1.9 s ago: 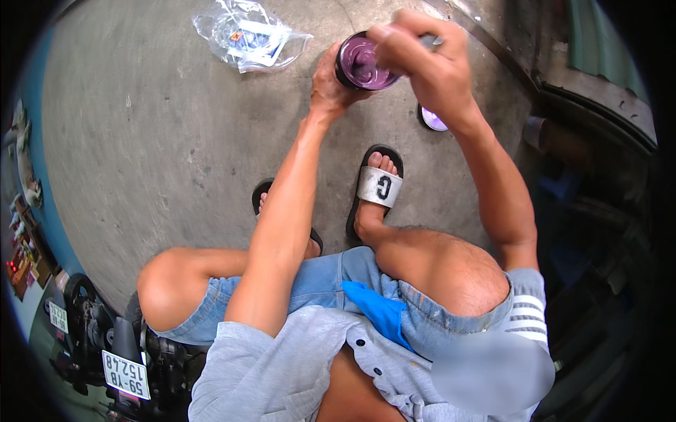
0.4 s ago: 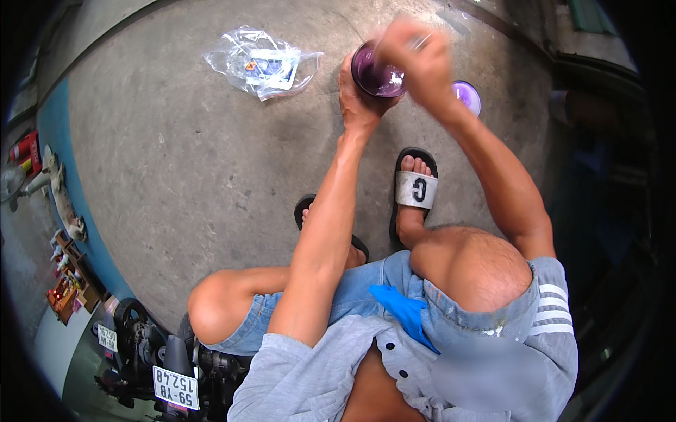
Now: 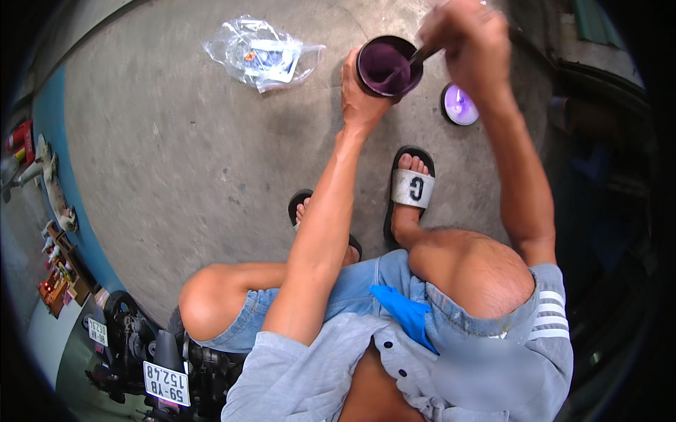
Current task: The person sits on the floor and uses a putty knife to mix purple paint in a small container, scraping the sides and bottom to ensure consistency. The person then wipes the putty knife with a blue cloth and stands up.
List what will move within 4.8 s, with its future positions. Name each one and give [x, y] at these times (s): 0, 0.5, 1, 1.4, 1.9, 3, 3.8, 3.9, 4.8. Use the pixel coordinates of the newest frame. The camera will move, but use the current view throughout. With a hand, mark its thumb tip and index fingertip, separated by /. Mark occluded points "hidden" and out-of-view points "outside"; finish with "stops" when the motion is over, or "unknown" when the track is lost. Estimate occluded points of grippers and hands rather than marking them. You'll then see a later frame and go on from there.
long metal putty knife with dark handle: [420, 55] [438, 52] [463, 24] [476, 18] [435, 60] [472, 95] [497, 108] [505, 99] [476, 96]
right hand: [427, 12]/[434, 39] outside/[474, 15] unknown

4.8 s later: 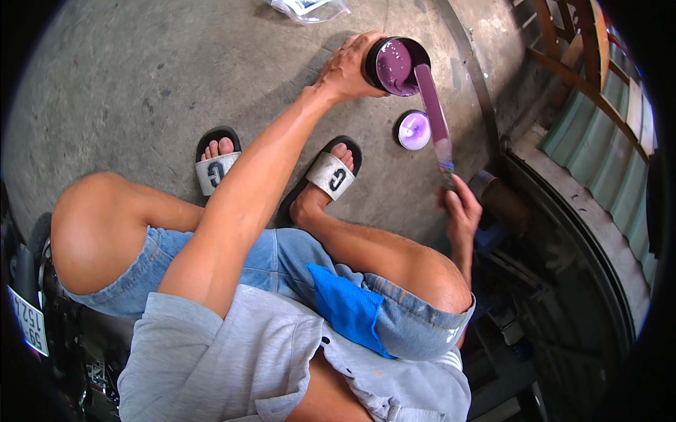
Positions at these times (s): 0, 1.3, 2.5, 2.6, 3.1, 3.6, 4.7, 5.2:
long metal putty knife with dark handle: [439, 135] [414, 131] [405, 108] [393, 133] [406, 75] [400, 170] [437, 164] [439, 142]
left hand: [387, 90]/[385, 35] [383, 88]/[382, 34] [386, 92]/[387, 37] [380, 90]/[379, 35] [381, 90]/[383, 34] [383, 91]/[382, 33] [338, 108]/[349, 91] [377, 127]/[401, 95]
right hand: [449, 193]/[448, 175] [402, 144]/[421, 128] [399, 152]/[383, 158] [391, 174]/[377, 180] [390, 123]/[399, 118] [398, 209]/[404, 204] [411, 162]/[412, 157] [407, 148]/[408, 143]

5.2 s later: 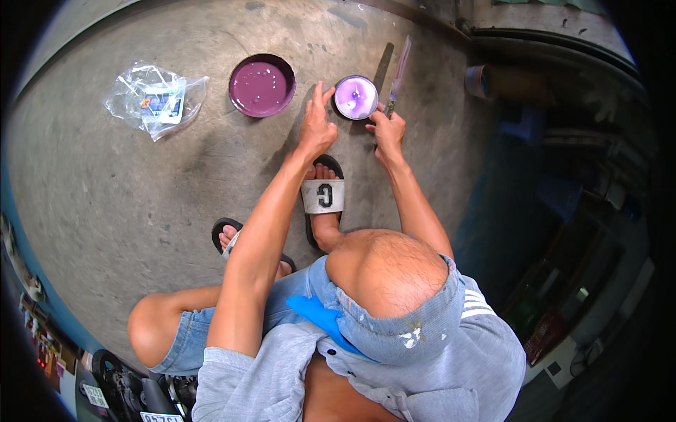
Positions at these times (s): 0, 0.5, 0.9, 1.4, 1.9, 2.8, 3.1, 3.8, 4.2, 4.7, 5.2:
round black lid with purple-stained white inside: [356, 97] [356, 97] [356, 104] [338, 120] [331, 125] [357, 107] [353, 113] [350, 116] [346, 110] [355, 118] [313, 80]
long metal putty knife with dark handle: [397, 82] [398, 79] [406, 79] [397, 84] [388, 79] [415, 66] [412, 65] [402, 56] [410, 69] [377, 76] [339, 26]
left hand: [327, 123]/[320, 81] [328, 123]/[320, 84] [334, 106]/[321, 88] [310, 96]/[349, 85] [302, 101]/[345, 89] [343, 110]/[342, 97] [338, 113]/[340, 100] [330, 109]/[335, 101] [328, 99]/[335, 94] [312, 85]/[341, 94] [277, 130]/[277, 138]
right hand: [373, 113]/[373, 107] [374, 105]/[375, 107] [379, 110]/[378, 105] [370, 123]/[372, 123] [350, 120]/[364, 119] [377, 99]/[390, 101] [369, 103]/[383, 104] [367, 100]/[381, 100] [394, 88]/[386, 98] [399, 119]/[363, 114] [311, 98]/[328, 62]

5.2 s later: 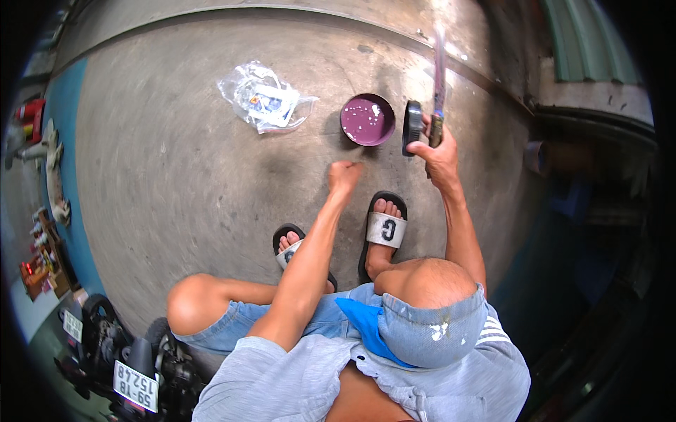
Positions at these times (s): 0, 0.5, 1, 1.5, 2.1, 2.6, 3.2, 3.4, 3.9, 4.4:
black container of purple paint: [367, 120] [367, 120] [361, 125] [370, 120] [364, 118] [360, 116] [365, 108] [374, 107] [369, 120] [347, 151]
round black lid with purple-stained white inside: [412, 129] [348, 124] [352, 122] [366, 123] [359, 117] [353, 113] [354, 106] [357, 110] [357, 123] [343, 159]
long metal putty knife with dark handle: [438, 90] [361, 89] [378, 74] [366, 50] [322, 76] [314, 140] [311, 127] [326, 81] [329, 102] [398, 57]
left hand: [359, 163]/[357, 170] [323, 116]/[342, 107] [361, 123]/[351, 104] [384, 143]/[359, 94] [372, 134]/[362, 109] [364, 134]/[352, 106] [371, 134]/[359, 105] [374, 126]/[360, 98] [381, 127]/[364, 96] [361, 156]/[346, 145]
right hand: [407, 143]/[422, 117] [364, 152]/[384, 116] [366, 124]/[382, 107] [380, 95]/[389, 86] [340, 115]/[350, 99] [358, 150]/[334, 126] [358, 132]/[343, 104] [351, 117]/[358, 89] [360, 131]/[354, 101] [395, 105]/[408, 80]

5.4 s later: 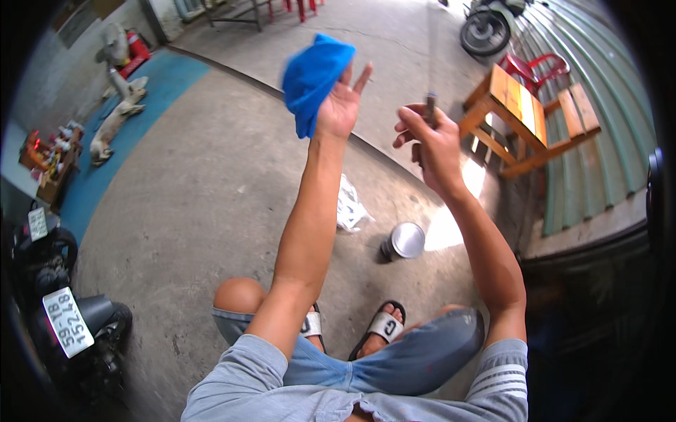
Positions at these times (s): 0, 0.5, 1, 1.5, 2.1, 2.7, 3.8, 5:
long metal putty knife with dark handle: [432, 84] [290, 77] [247, 115] [282, 153] [280, 114] [282, 134] [295, 114] [261, 183]
blue cloth: [315, 79] [312, 104] [290, 127] [278, 129] [257, 121] [273, 126] [279, 134] [225, 137]
left hand: [318, 63]/[329, 49] [311, 112]/[319, 111] [267, 115]/[274, 133] [253, 115]/[258, 130] [256, 120]/[254, 110] [280, 103]/[282, 128] [262, 119]/[276, 117] [216, 121]/[219, 129]
right hand: [405, 109]/[404, 114] [320, 126]/[326, 127] [283, 152]/[293, 160] [286, 161]/[298, 164] [304, 150]/[311, 146] [295, 155]/[304, 155] [310, 156]/[322, 151] [288, 213]/[295, 218]

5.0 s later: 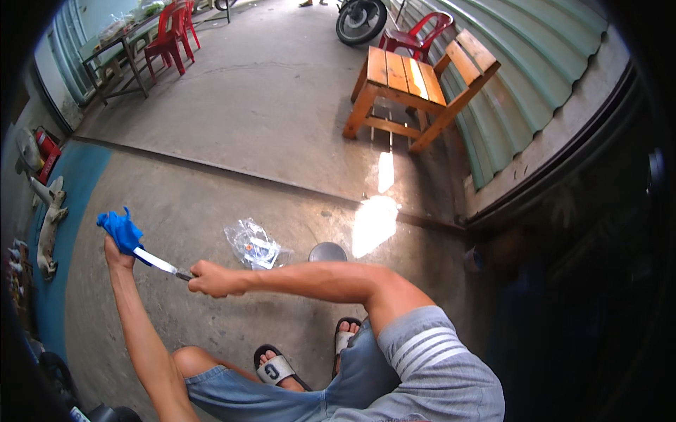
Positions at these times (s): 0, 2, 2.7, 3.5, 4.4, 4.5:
long metal putty knife with dark handle: [161, 264] [177, 247] [215, 172] [200, 189] [321, 248] [321, 250]
blue cloth: [121, 229] [138, 227] [183, 226] [163, 233] [181, 234] [183, 233]
left hand: [110, 215]/[115, 221] [130, 218]/[130, 219] [171, 209]/[182, 211] [169, 218]/[169, 222] [180, 226]/[179, 226] [181, 225]/[180, 224]
right hand: [193, 283]/[203, 283] [206, 263]/[210, 255] [206, 207]/[218, 212] [214, 221]/[212, 220] [338, 275]/[344, 264] [340, 275]/[345, 264]

